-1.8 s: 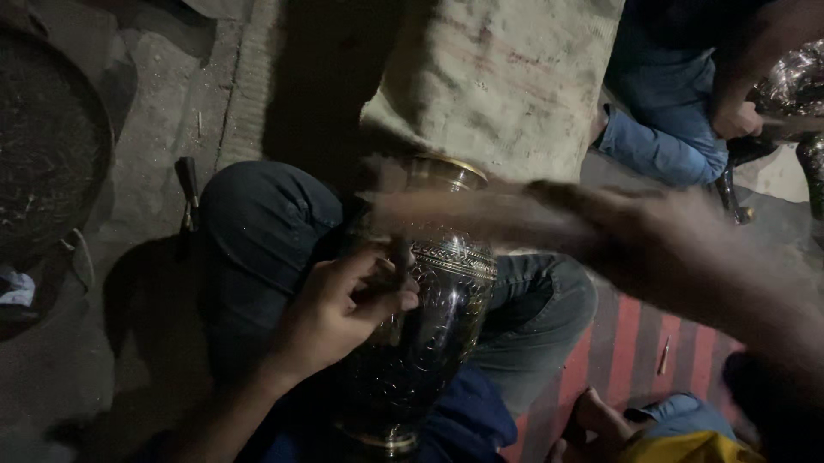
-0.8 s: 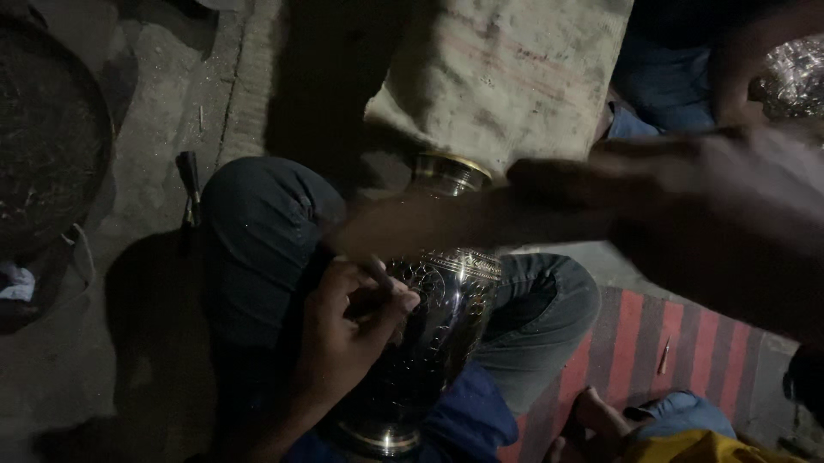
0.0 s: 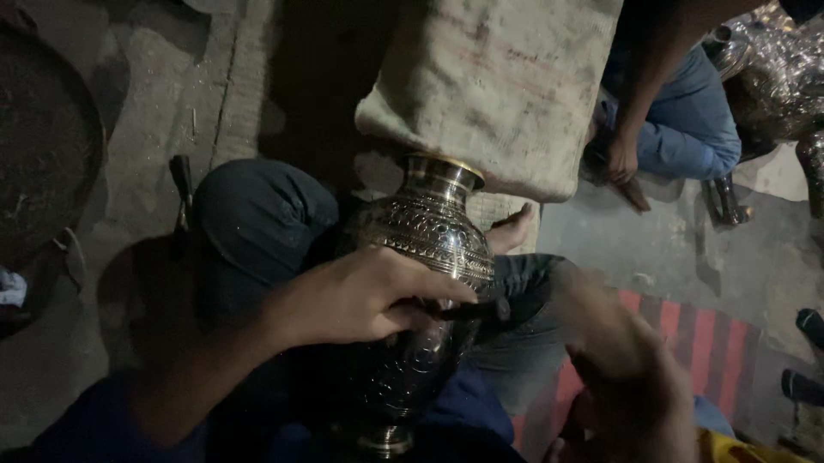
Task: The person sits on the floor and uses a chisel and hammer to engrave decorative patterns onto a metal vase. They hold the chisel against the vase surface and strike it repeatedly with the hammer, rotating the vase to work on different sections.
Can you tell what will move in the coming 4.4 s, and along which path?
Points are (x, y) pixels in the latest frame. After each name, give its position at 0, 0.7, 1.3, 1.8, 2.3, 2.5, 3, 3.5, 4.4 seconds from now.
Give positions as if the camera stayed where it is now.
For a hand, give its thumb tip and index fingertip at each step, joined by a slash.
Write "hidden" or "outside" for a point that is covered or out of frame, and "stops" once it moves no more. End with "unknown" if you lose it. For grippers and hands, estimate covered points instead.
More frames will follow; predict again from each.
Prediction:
small metal chisel: (471, 311) (413, 262) (371, 279) (407, 272) (451, 272) (474, 294) (484, 350) (409, 268) (383, 290)
flat wooden mallet stick: (605, 337) (548, 195) (450, 181) (522, 220) (631, 226) (635, 281) (623, 423) (514, 279) (475, 241)
left hand: (431, 331)/(472, 294) (424, 303)/(419, 258) (407, 302)/(383, 288) (428, 307)/(419, 275) (445, 316)/(455, 262) (455, 327)/(489, 274) (444, 359)/(490, 340) (427, 309)/(419, 272) (416, 305)/(394, 289)
right hand: (588, 346)/(605, 303) (563, 265)/(547, 194) (586, 226)/(541, 163) (609, 255)/(582, 189) (612, 296)/(619, 238) (587, 335)/(592, 297) (553, 395)/(576, 359) (561, 327)/(567, 288) (590, 239)/(545, 181)

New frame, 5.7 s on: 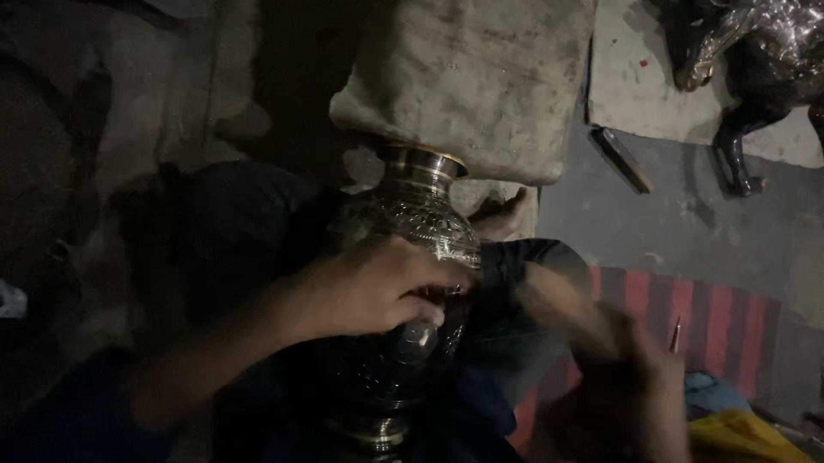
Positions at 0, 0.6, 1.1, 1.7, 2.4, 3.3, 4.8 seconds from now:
small metal chisel: (471, 282) (449, 248) (473, 264) (492, 334) (499, 334) (440, 225) (482, 290)
flat wooden mallet stick: (573, 315) (547, 271) (598, 256) (602, 398) (586, 396) (541, 273) (588, 338)
left hand: (445, 327)/(483, 292) (442, 289)/(454, 233) (448, 302)/(474, 251) (442, 336)/(497, 328) (450, 339)/(500, 325) (442, 273)/(444, 225) (460, 318)/(505, 287)
right hand: (589, 346)/(604, 315) (552, 332)/(571, 288) (599, 321)/(614, 272) (554, 395)/(578, 373) (509, 398)/(556, 372) (555, 330)/(575, 280) (601, 358)/(605, 325)

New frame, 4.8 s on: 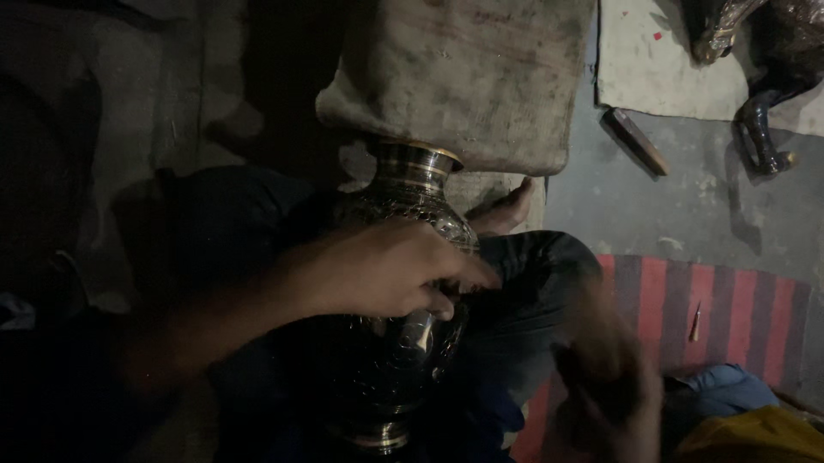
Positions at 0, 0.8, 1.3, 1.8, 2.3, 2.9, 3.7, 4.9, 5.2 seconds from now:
small metal chisel: (479, 291) (503, 309) (488, 265) (434, 218) (464, 219) (493, 284) (509, 286) (431, 189) (463, 187)
flat wooden mallet stick: (595, 332) (588, 360) (572, 297) (523, 233) (565, 197) (612, 314) (622, 337) (675, 54) (566, 155)
left hand: (456, 320)/(502, 287) (452, 319)/(501, 301) (450, 303)/(480, 263) (442, 264)/(439, 226) (454, 265)/(461, 222) (454, 309)/(502, 274) (453, 296)/(509, 278) (428, 245)/(425, 174) (445, 246)/(451, 184)
right hand: (609, 353)/(613, 318) (532, 380)/(576, 348) (556, 342)/(570, 303) (566, 264)/(556, 221) (627, 245)/(617, 194) (575, 364)/(613, 305) (555, 378)/(596, 334) (607, 165)/(631, 70) (614, 218)/(610, 137)

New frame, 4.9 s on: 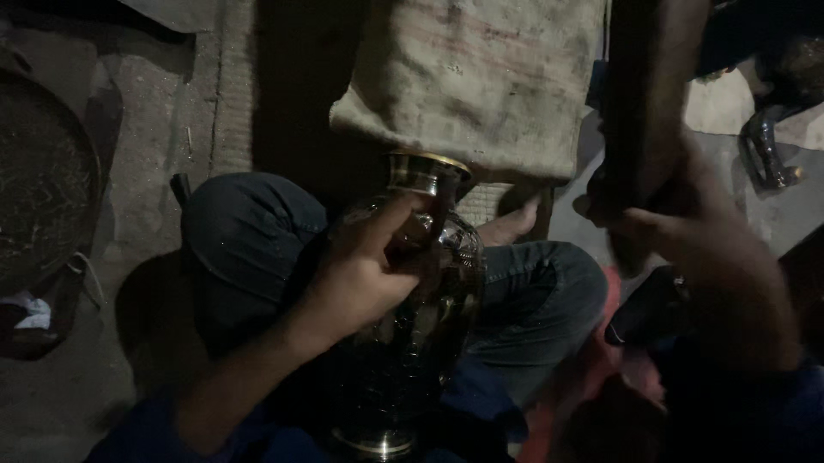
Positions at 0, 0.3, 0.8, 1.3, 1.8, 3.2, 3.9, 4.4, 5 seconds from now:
small metal chisel: (440, 216) (468, 213) (492, 273) (508, 288) (495, 237) (475, 220) (496, 243) (478, 228) (494, 235)
flat wooden mallet stick: (650, 109) (560, 185) (565, 276) (592, 328) (628, 248) (592, 165) (616, 220) (554, 199) (644, 196)
left hand: (437, 265)/(436, 203) (452, 265)/(457, 210) (464, 296)/(506, 260) (470, 302)/(514, 283) (471, 279)/(484, 243) (465, 267)/(469, 226) (462, 276)/(491, 237) (470, 268)/(482, 223) (468, 271)/(485, 230)
right hand: (593, 200)/(615, 118) (604, 242)/(599, 171) (559, 349)/(583, 288) (552, 372)/(592, 335) (596, 293)/(611, 264) (623, 239)/(589, 188) (591, 281)/(607, 255) (573, 264)/(588, 208) (603, 282)/(614, 237)

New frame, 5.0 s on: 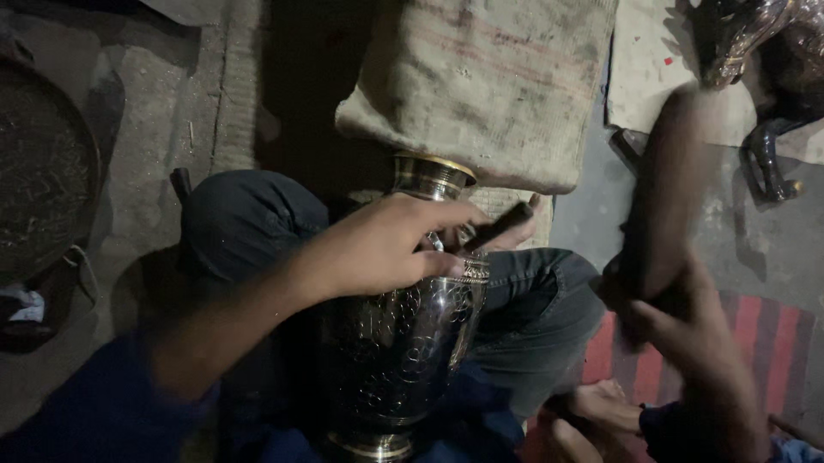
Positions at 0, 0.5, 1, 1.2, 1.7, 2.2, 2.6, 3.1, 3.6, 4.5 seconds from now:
small metal chisel: (494, 231) (486, 221) (485, 316) (496, 314) (480, 293) (443, 275) (423, 281) (398, 281) (460, 283) (495, 330)
flat wooden mallet stick: (667, 193) (588, 234) (537, 329) (578, 342) (646, 292) (565, 249) (547, 263) (503, 243) (629, 238) (594, 369)
left hand: (462, 273)/(484, 226) (461, 265)/(472, 220) (457, 343)/(497, 302) (459, 338)/(501, 304) (453, 326)/(482, 279) (440, 314)/(442, 266) (435, 314)/(435, 278) (424, 310)/(408, 290) (457, 313)/(462, 261) (462, 345)/(499, 317)
right hand: (616, 290)/(630, 240) (612, 296)/(625, 245) (526, 385)/(547, 340) (530, 377)/(559, 344) (571, 340)/(603, 289) (654, 268)/(627, 260) (613, 316)/(607, 253) (624, 264)/(580, 218) (596, 319)/(612, 268) (540, 384)/(567, 353)

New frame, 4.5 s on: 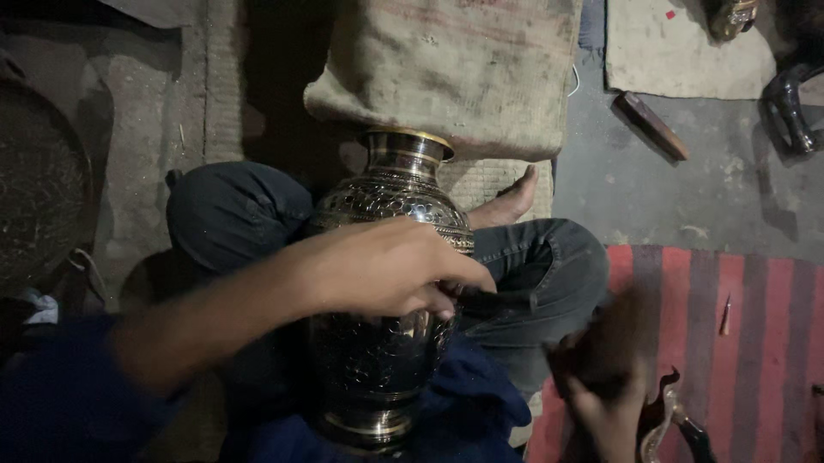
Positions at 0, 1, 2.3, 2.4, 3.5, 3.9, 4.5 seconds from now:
small metal chisel: (492, 302) (412, 253) (489, 322) (498, 319) (413, 252) (391, 270) (447, 264)
flat wooden mallet stick: (609, 341) (546, 220) (593, 372) (576, 357) (529, 291) (612, 168) (602, 203)
left hand: (458, 320)/(496, 290) (428, 288)/(417, 253) (448, 335)/(490, 313) (448, 335)/(497, 313) (429, 296)/(421, 253) (416, 301)/(400, 262) (443, 302)/(449, 247)
right hand: (553, 360)/(579, 327) (607, 264)/(609, 207) (531, 402)/(578, 358) (500, 405)/(574, 351) (536, 360)/(560, 293) (578, 308)/(585, 217) (602, 314)/(610, 220)

